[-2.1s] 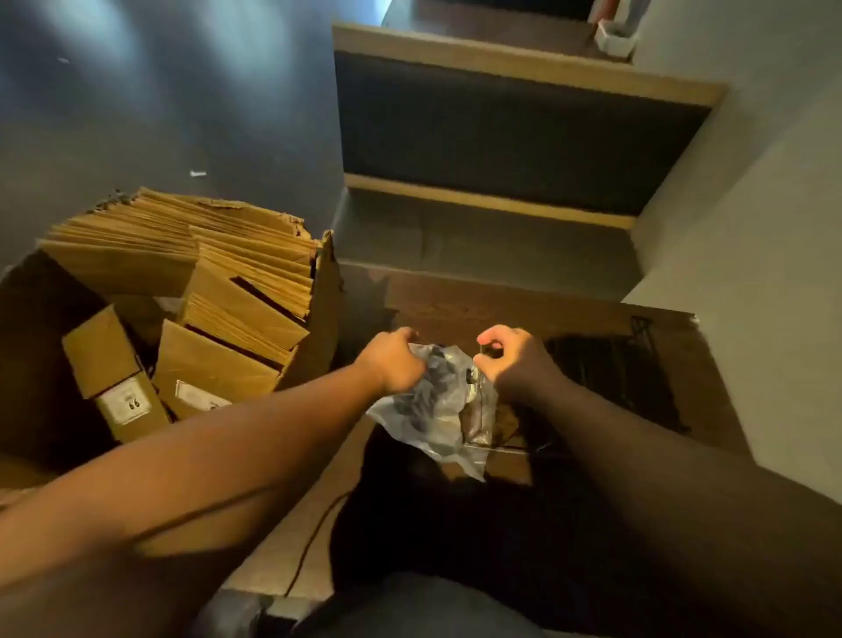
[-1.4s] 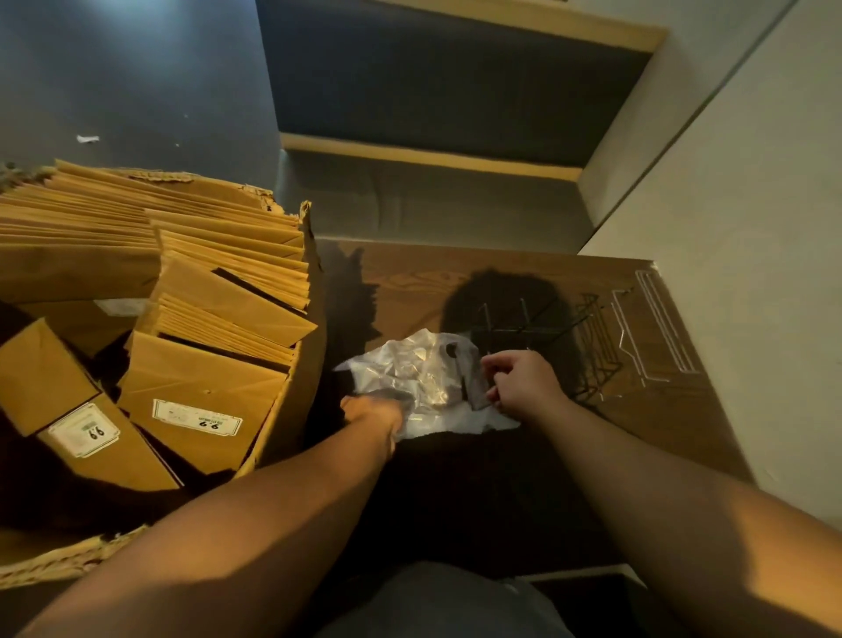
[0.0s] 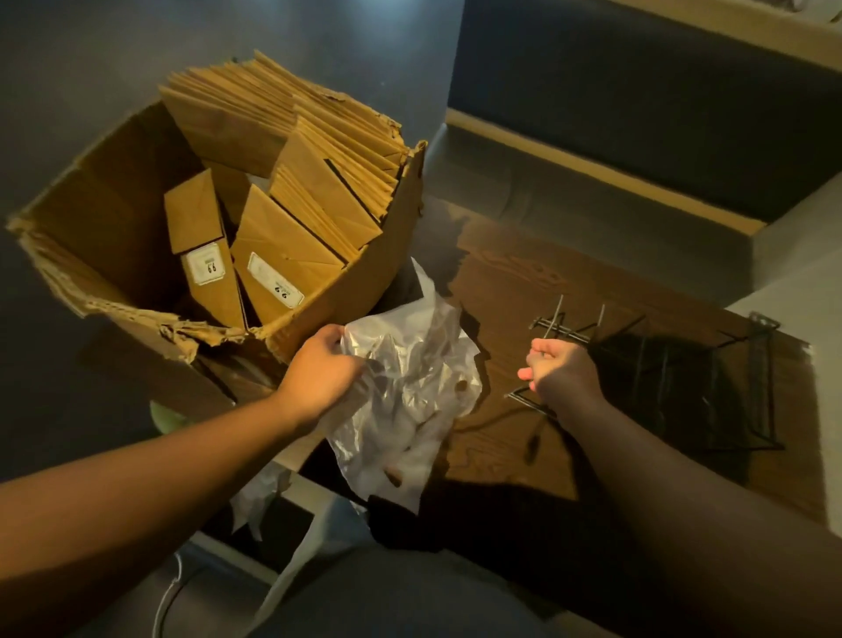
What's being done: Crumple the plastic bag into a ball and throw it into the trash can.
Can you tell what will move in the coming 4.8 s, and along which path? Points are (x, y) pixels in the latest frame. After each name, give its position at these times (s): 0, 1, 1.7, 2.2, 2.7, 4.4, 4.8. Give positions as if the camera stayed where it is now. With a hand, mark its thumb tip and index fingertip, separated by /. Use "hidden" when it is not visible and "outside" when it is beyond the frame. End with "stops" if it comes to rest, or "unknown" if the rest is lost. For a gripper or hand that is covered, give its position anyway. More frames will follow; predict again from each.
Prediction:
large translucent plastic bag: (401, 395) (248, 561) (190, 474) (234, 454) (231, 458) (149, 464) (143, 448)
small clear plastic wrapper: (258, 497) (258, 497) (258, 497) (258, 497) (251, 480) hidden hidden
left hand: (375, 357)/(366, 338) (213, 534)/(209, 493) (129, 481)/(146, 467) (223, 482)/(229, 484) (248, 473)/(247, 454) (105, 404)/(110, 405) (68, 417)/(81, 412)
right hand: (531, 356)/(535, 340) (235, 508)/(209, 484) (180, 452)/(184, 449) (223, 439)/(220, 426) (222, 439)/(219, 426) (159, 421)/(158, 413) (163, 421)/(169, 408)

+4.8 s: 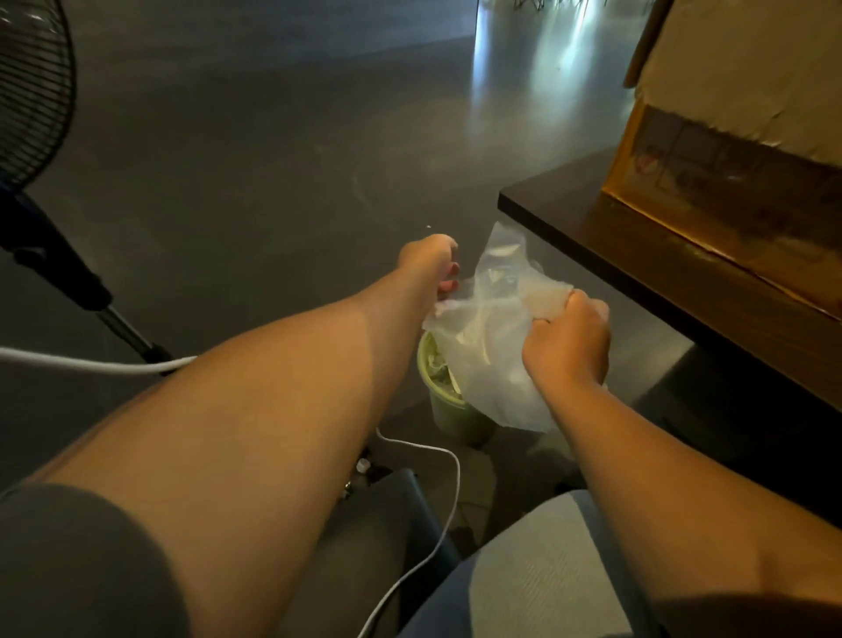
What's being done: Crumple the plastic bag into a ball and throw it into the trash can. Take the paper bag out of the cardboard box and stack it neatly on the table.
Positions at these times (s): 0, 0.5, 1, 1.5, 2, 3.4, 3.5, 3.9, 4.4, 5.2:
large translucent plastic bag: (500, 335) (441, 305) (521, 208) (541, 135) (564, 190) (333, 459) (334, 467) (333, 486) (313, 492) hidden
left hand: (453, 254)/(459, 261) (427, 285)/(426, 311) (498, 191)/(498, 209) (502, 134)/(485, 149) (546, 203)/(547, 224) (333, 478)/(326, 460) (330, 492)/(324, 472) (328, 500)/(319, 478) (337, 422)/(327, 423) outside
right hand: (557, 307)/(563, 299) (479, 266)/(490, 235) (489, 220)/(499, 221) (523, 227)/(622, 95) (513, 251)/(546, 121) (366, 419)/(365, 380) (369, 416)/(368, 381) (366, 415)/(366, 382) (375, 384)/(376, 349) outside

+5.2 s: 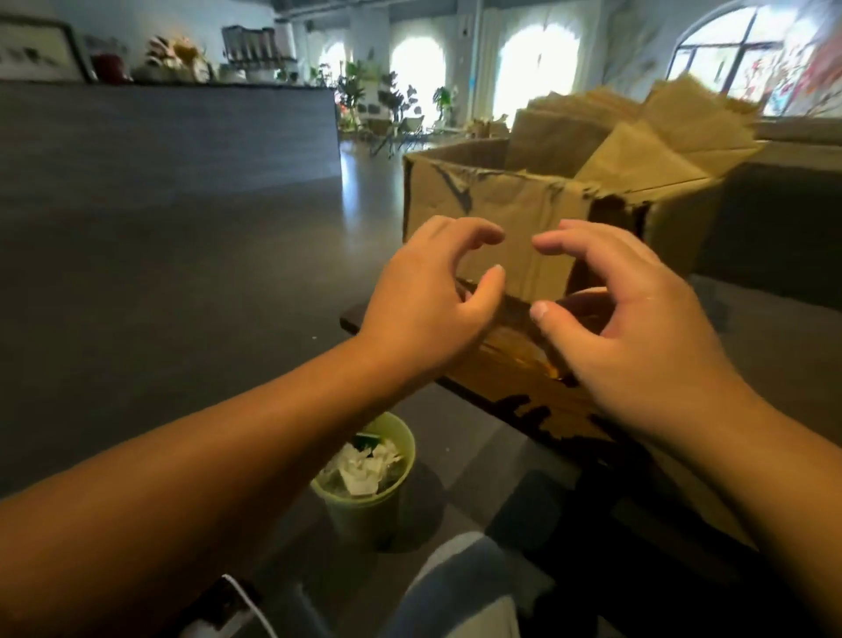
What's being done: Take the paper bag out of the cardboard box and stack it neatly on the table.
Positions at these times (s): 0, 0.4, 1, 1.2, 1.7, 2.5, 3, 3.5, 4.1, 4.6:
bunch of brown paper bags with handles: hidden hidden (605, 206) (605, 206) (605, 206) (605, 206) (613, 214) (614, 207) (640, 116) outside
left hand: (497, 268)/(502, 234) (715, 19)/outside (570, 49)/(558, 48) (543, 97)/(525, 88) (598, 143)/(596, 134) (601, 170)/(588, 142) (597, 182)/(588, 170) (611, 193)/(604, 172) (631, 75)/(624, 35) outside/(742, 25)
right hand: (533, 302)/(527, 236) (756, 166)/(768, 96) (623, 56)/(605, 25) (605, 80)/(596, 51) (649, 141)/(642, 115) (627, 190)/(619, 150) (633, 206)/(616, 189) (622, 198)/(615, 176) (690, 97)/(675, 95) outside

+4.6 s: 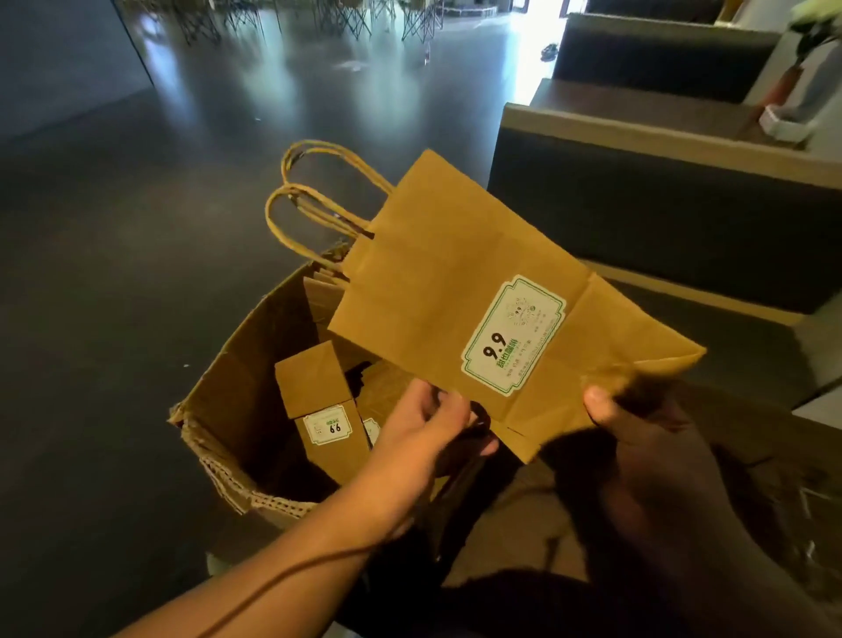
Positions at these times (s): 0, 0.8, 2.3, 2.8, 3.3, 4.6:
bunch of brown paper bags with handles: (497, 313) (652, 454) (726, 467) (687, 455) (677, 486) (670, 486)
left hand: (483, 391)/(476, 373) (645, 445)/(639, 408) (611, 453)/(628, 430) (641, 441)/(640, 444) (648, 428)/(678, 468) (642, 475)/(647, 475)
right hand: (586, 390)/(590, 353) (700, 476)/(701, 444) (763, 496)/(768, 466) (742, 486)/(700, 452) (716, 499)/(697, 471) (763, 533)/(673, 472)

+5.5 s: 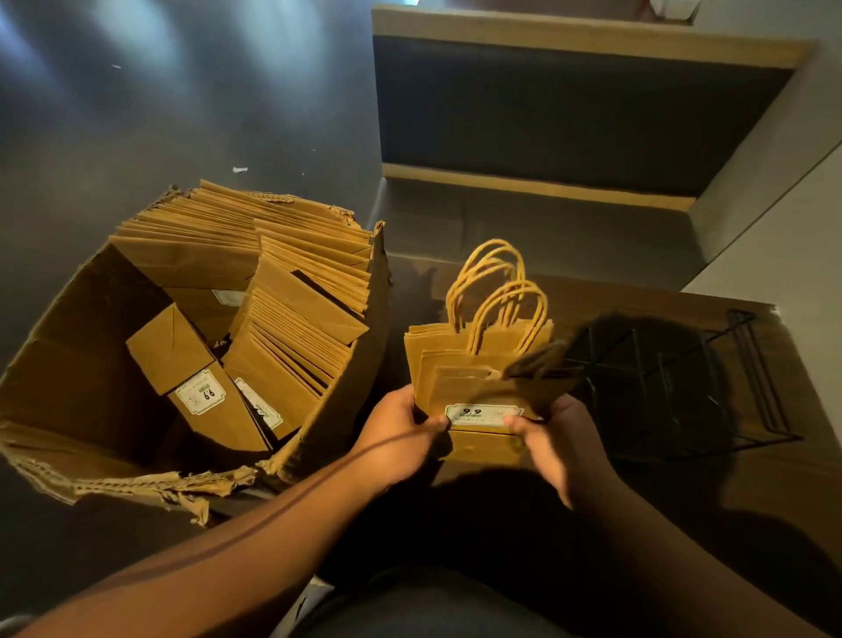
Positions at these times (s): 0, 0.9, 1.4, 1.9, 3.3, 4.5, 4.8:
bunch of brown paper bags with handles: (484, 392) (460, 421) (440, 447) stops
bunch of brown paper bags with handles: (270, 389) (270, 389) (270, 389) (270, 389) (273, 350) (320, 267) (374, 304)
left hand: (449, 415)/(457, 392) (429, 418)/(417, 394) (354, 382)/(364, 343) (162, 352)/(154, 300) (173, 373)/(175, 335) (262, 308)/(265, 283) (315, 328)/(320, 298)
right hand: (506, 422)/(504, 396) (490, 430)/(499, 404) (375, 388)/(386, 330) (225, 391)/(216, 355) (252, 369)/(268, 363) (517, 254)/(465, 267) (445, 314)/(499, 205)

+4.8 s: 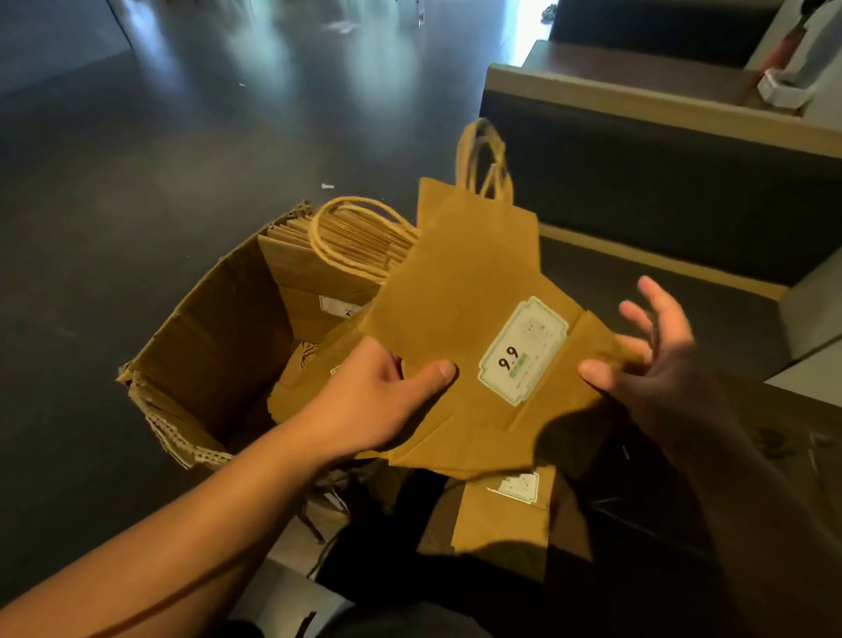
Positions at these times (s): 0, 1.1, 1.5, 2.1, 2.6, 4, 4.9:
bunch of brown paper bags with handles: (487, 342) (642, 367) (643, 424) (620, 421) (600, 435) (542, 457) (521, 480)
left hand: (452, 358)/(460, 332) (499, 336)/(524, 314) (636, 438)/(649, 435) (545, 386)/(573, 390) (556, 398)/(577, 410) (512, 473)/(508, 455) (520, 426)/(511, 397)
right hand: (571, 369)/(632, 274) (704, 423)/(665, 396) (668, 446)/(656, 416) (671, 459)/(655, 435) (626, 452)/(591, 436) (572, 491)/(563, 468) (530, 441)/(531, 393)

